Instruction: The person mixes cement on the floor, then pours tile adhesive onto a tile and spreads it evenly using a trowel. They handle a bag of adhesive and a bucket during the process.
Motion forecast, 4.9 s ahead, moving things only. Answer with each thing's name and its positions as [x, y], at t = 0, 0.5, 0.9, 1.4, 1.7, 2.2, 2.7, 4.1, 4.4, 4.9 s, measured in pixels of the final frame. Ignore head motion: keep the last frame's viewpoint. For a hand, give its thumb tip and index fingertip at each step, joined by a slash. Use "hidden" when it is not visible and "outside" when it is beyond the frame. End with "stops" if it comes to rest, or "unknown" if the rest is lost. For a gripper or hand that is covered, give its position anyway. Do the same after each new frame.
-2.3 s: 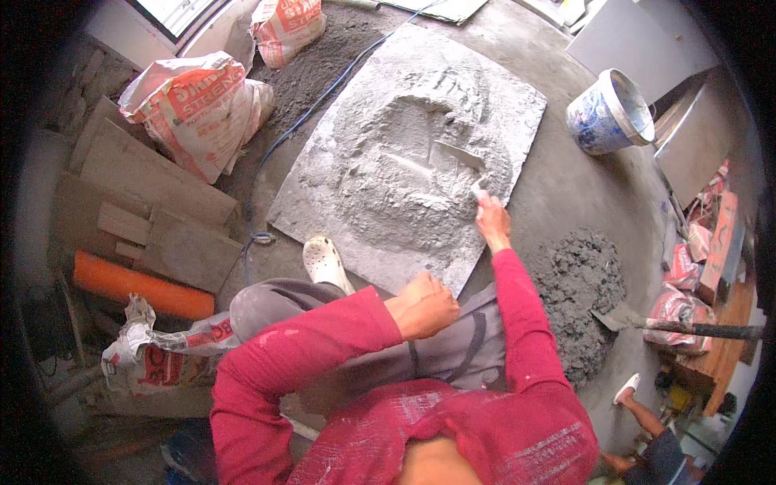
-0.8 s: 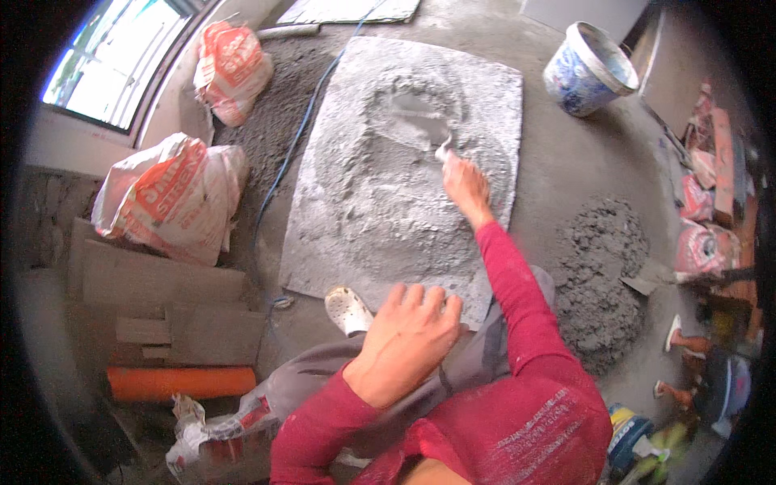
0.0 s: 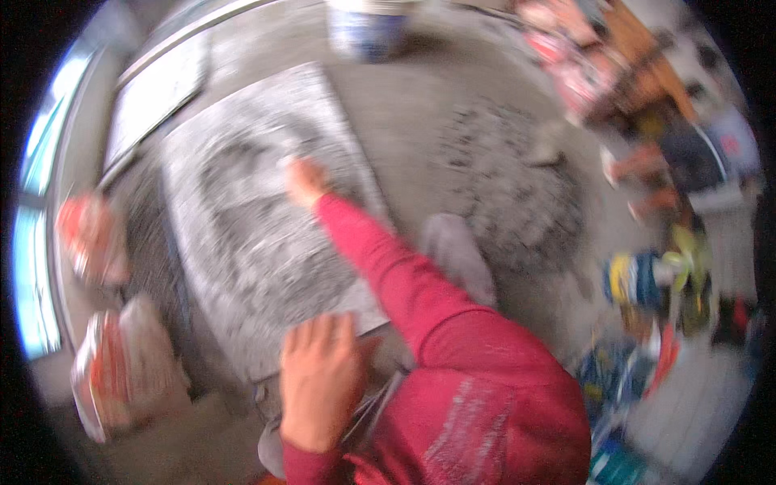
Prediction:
metal trowel with wooden handle: [279, 158] [269, 228] [234, 240] [255, 211] [283, 174] [274, 220] [343, 246] [268, 264] [263, 276] [287, 270]
left hand: [371, 348]/[350, 328] [364, 336]/[346, 308] [381, 314]/[364, 305] [383, 320]/[363, 312] [388, 317]/[370, 312] [390, 303]/[377, 301] [408, 317]/[395, 315] [381, 328]/[367, 327] [382, 325]/[369, 323] [390, 336]/[375, 332]
right hand: [293, 177]/[298, 180] [300, 239]/[303, 238] [257, 248]/[268, 251] [278, 209]/[287, 215] [306, 174]/[311, 182] [317, 224]/[303, 217] [379, 237]/[361, 234] [288, 304]/[282, 276] [292, 307]/[280, 284] [324, 264]/[309, 254]

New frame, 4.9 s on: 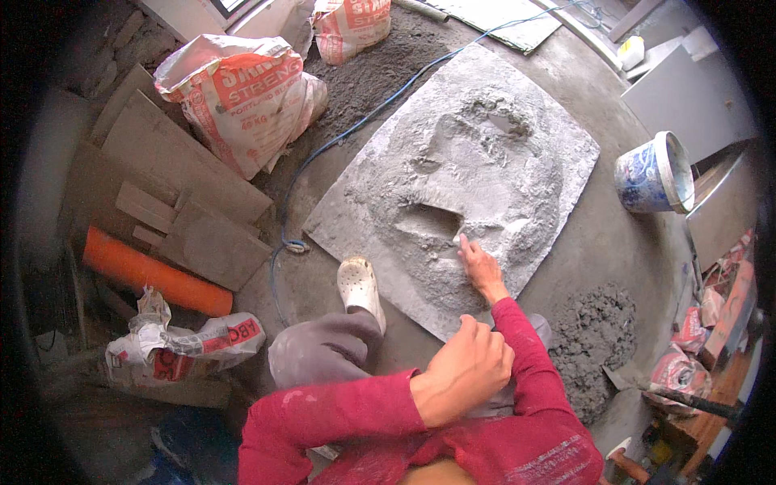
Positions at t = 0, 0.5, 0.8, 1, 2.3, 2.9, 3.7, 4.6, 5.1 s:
metal trowel with wooden handle: [439, 223] [460, 158] [465, 149] [477, 149] [532, 143] [523, 153] [512, 160] [543, 172] [476, 229]
left hand: [495, 364]/[490, 350] [494, 372]/[492, 351] [490, 367]/[491, 347] [488, 365]/[489, 345] [477, 364]/[481, 343] [486, 366]/[491, 349] [483, 374]/[488, 358] [504, 378]/[505, 362] [505, 370]/[503, 355]
right hand: [461, 255]/[463, 237] [469, 196]/[472, 181] [470, 186]/[475, 175] [480, 182]/[485, 176] [526, 170]/[529, 168] [511, 182]/[514, 180] [509, 176]/[499, 186] [543, 204]/[548, 199] [458, 269]/[474, 252]

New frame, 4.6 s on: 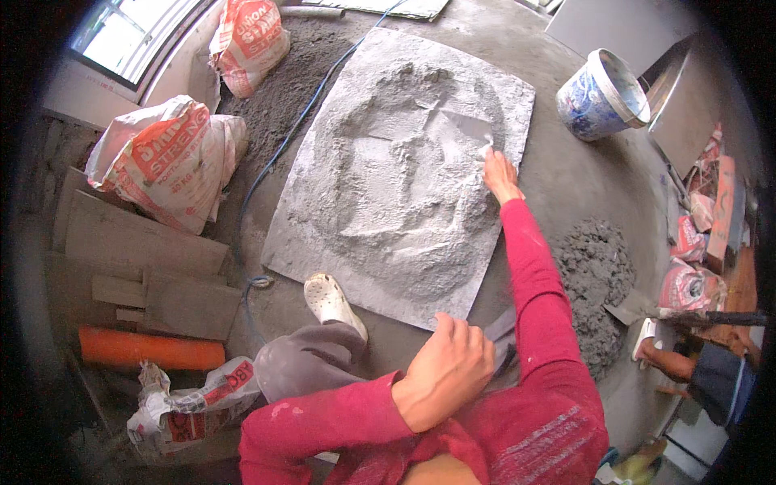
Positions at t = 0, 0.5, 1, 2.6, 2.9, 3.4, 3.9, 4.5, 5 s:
metal trowel with wooden handle: [477, 131] [424, 210] [393, 218] [447, 103] [393, 123] [383, 194] [314, 171] [342, 102] [340, 97]
left hand: [474, 361]/[470, 343] [473, 352]/[466, 337] [477, 348]/[467, 336] [436, 354]/[429, 329] [443, 349]/[435, 329] [468, 354]/[457, 338] [441, 350]/[435, 319] [382, 326]/[378, 296] [382, 331]/[380, 301]
right hand: [487, 163]/[491, 156] [419, 255]/[430, 233] [397, 265]/[403, 239] [434, 131]/[440, 129] [396, 150]/[402, 141] [413, 216]/[405, 200] [346, 185]/[350, 192] [363, 107]/[362, 113] [346, 112]/[345, 116]

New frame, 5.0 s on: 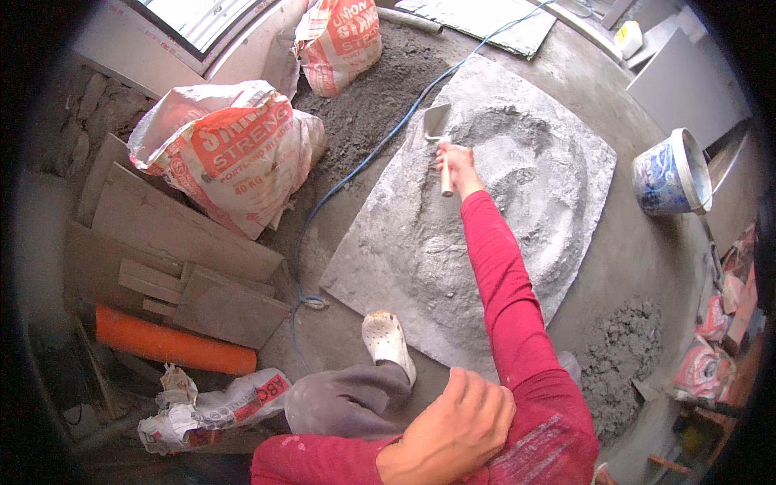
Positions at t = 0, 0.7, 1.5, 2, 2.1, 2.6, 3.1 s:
metal trowel with wooden handle: [435, 125] [517, 179] [512, 251] [571, 206] [569, 209] [506, 156] [490, 194]
left hand: [490, 420]/[494, 393] [513, 430]/[514, 408] [524, 428]/[525, 414] [519, 431]/[520, 417] [524, 434]/[528, 417] [504, 424]/[507, 394] [512, 437]/[523, 408]
right hand: [440, 143]/[438, 146] [535, 221]/[533, 205] [516, 285]/[522, 277] [558, 244]/[569, 230] [547, 243]/[567, 228] [463, 179]/[491, 169] [454, 228]/[482, 209]

